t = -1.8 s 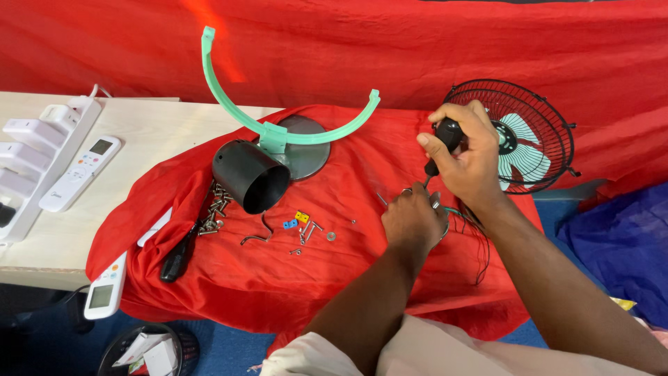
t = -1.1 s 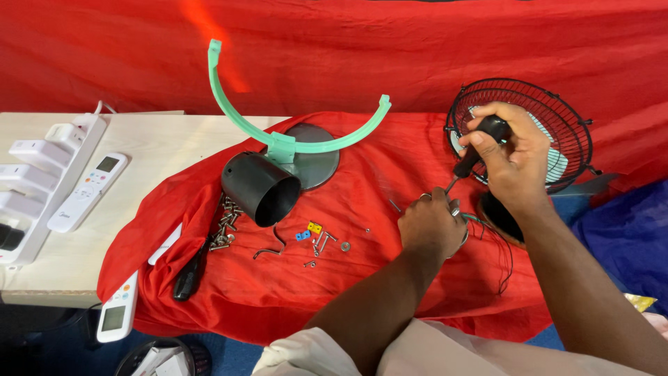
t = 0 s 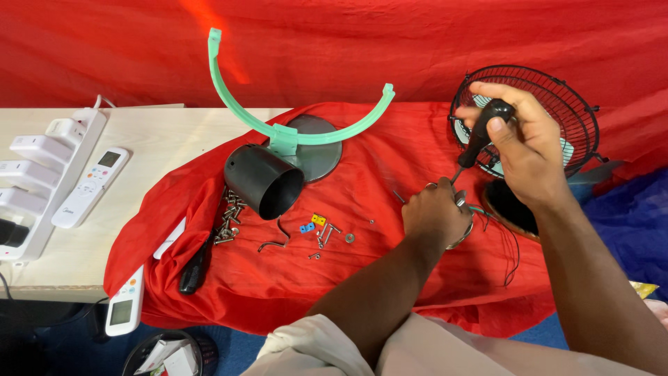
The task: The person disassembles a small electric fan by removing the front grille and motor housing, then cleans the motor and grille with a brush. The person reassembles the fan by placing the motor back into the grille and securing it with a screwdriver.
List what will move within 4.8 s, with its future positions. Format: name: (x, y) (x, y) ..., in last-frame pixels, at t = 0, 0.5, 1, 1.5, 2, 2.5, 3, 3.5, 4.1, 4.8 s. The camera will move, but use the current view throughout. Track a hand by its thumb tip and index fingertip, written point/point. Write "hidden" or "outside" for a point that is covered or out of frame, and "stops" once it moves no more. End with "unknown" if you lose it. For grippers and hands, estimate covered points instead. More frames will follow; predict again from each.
black-handled screwdriver: (475, 147) (478, 149) (468, 153) (478, 152) (486, 155) (475, 148) (486, 151) (493, 152) (485, 148) (477, 142)
left hand: (462, 196)/(446, 196) (461, 195)/(446, 195) (461, 195)/(445, 195) (460, 198)/(446, 196) (459, 195)/(442, 195) (483, 211)/(446, 192) (477, 206)/(444, 191) stops
right hand: (490, 121)/(482, 91) (473, 124)/(489, 103) (467, 133)/(469, 110) (478, 121)/(485, 110) (477, 128)/(499, 114) (479, 137)/(476, 103) (482, 127)/(491, 109) (504, 135)/(509, 110) (497, 140)/(498, 95) (480, 138)/(492, 88)

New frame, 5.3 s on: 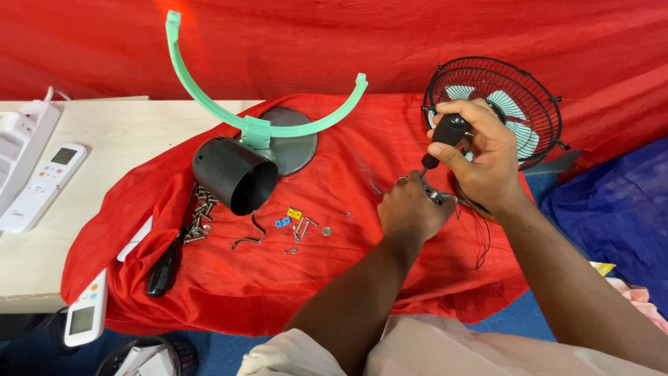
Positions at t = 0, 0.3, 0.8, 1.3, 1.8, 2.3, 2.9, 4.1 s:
black-handled screwdriver: (439, 144) (433, 154) (439, 141) (436, 141) (445, 151) (428, 141) (432, 140) (448, 133)
right hand: (430, 148)/(438, 111) (419, 154)/(431, 122) (425, 134)/(443, 97) (435, 138)/(436, 100) (441, 138)/(458, 112) (411, 137)/(421, 105) (414, 134)/(424, 101) (452, 124)/(457, 90)

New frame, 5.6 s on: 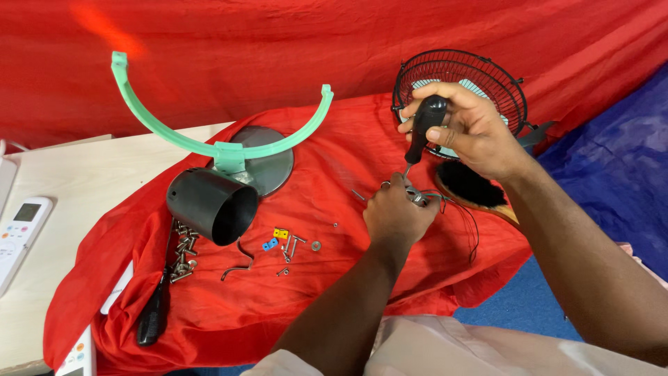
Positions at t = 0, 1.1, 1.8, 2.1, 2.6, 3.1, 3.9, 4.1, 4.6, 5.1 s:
left hand: (433, 199)/(406, 189) (438, 196)/(398, 173) (438, 194)/(406, 172) (437, 194)/(405, 177) stops
right hand: (426, 133)/(415, 95) (411, 126)/(431, 85) (417, 131)/(403, 91) (417, 124)/(430, 77) (432, 129)/(432, 91) (432, 127)/(441, 91) (428, 136)/(418, 99) (415, 134)/(417, 99) (418, 136)/(410, 101) (408, 138)/(404, 91)

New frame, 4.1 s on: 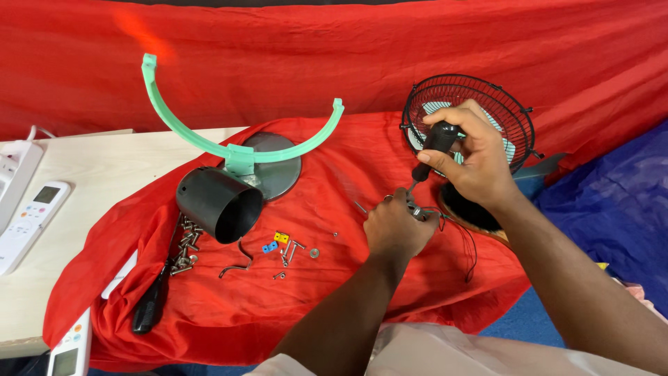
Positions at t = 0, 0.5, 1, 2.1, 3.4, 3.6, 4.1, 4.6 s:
black-handled screwdriver: hidden hidden hidden (402, 207) (558, 302) (548, 317) (549, 337) (549, 337)
metal fan motor with wires: (416, 214) (418, 214) (423, 214) (423, 210) (414, 217) (413, 217) (396, 203) (385, 175)
wooden brush with black bristles: (475, 214) (475, 214) (475, 214) (475, 214) (475, 214) (475, 214) (540, 269) (512, 245)
left hand: (433, 215)/(408, 203) (435, 216)/(409, 200) (441, 218)/(409, 199) (440, 216)/(412, 202) (437, 239)/(396, 181) (433, 243)/(397, 185) (412, 196)/(381, 180) (363, 154)/(365, 152)
right hand: (421, 154)/(426, 120) (423, 156)/(418, 122) (413, 157)/(413, 112) (411, 149)/(435, 113) (467, 208)/(487, 198) (448, 222)/(456, 208) (471, 217)/(477, 199) (501, 232)/(502, 214)

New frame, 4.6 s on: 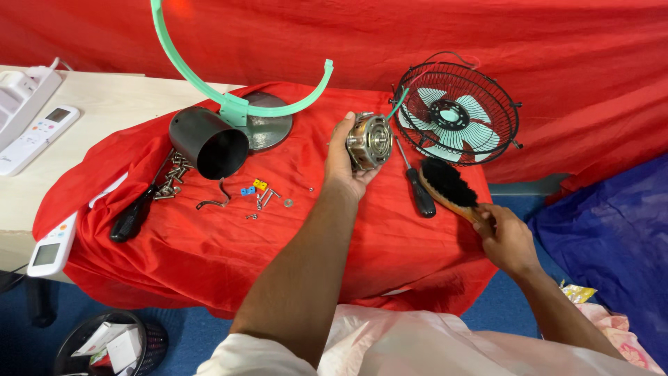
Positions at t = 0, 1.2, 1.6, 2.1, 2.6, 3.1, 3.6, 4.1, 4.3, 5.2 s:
metal fan motor with wires: (368, 142) (381, 104) (407, 116) (392, 98) (375, 89) (415, 89) (400, 83) (419, 115) (397, 102) (392, 73)
wooden brush with black bristles: (459, 196) (422, 149) (451, 95) (445, 111) (425, 130) (469, 90) (435, 148) (463, 70) (457, 97) (458, 91)
left hand: (348, 115)/(356, 122) (365, 80)/(367, 94) (422, 99)/(388, 101) (422, 89)/(383, 87) (399, 71)/(363, 79) (384, 62)/(405, 71) (385, 55)/(393, 65) (401, 77)/(425, 93) (371, 64)/(400, 77) (348, 46)/(400, 43)
right hand: (478, 223)/(482, 207) (438, 186)/(421, 182) (454, 126)/(464, 99) (449, 148)/(464, 108) (425, 169)/(442, 125) (477, 116)/(466, 98) (436, 173)/(428, 159) (470, 112)/(468, 72) (469, 142)/(468, 98) (457, 133)/(465, 89)

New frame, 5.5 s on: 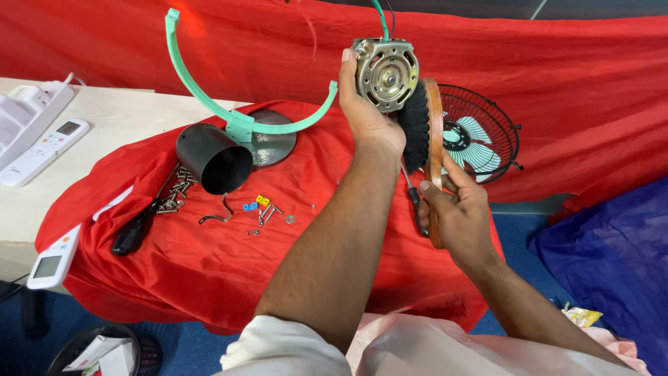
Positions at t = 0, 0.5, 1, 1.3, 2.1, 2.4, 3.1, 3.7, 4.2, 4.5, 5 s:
metal fan motor with wires: (385, 73) (394, 86) (378, 80) (426, 120) (399, 151) (375, 154) (370, 179) (380, 184) (387, 193) stops
wooden brush with black bristles: (427, 148) (431, 160) (466, 102) (445, 88) (451, 122) (472, 162) (466, 230) (475, 236) stops
black wire fan grille: (463, 134) (463, 134) (463, 134) (463, 134) (463, 134) (463, 134) (463, 134) (463, 134) (456, 131) (451, 135) (472, 105)
left hand: (343, 53)/(370, 46) (408, 75)/(368, 80) (417, 80)/(356, 62) (436, 147)/(416, 65) (402, 133)/(362, 121) (359, 128)/(371, 130) (388, 187)/(366, 171) (401, 204)/(372, 178) (408, 191)/(380, 151) (437, 152)/(409, 130) (415, 65)/(403, 64)
right hand: (424, 187)/(434, 144) (433, 166)/(424, 158) (458, 154)/(475, 96) (459, 132)/(463, 82) (468, 152)/(465, 119) (477, 202)/(490, 164) (493, 271)/(475, 244) (498, 250)/(502, 248) (496, 170)/(501, 187) (499, 173)/(493, 180) (504, 187)/(500, 200)

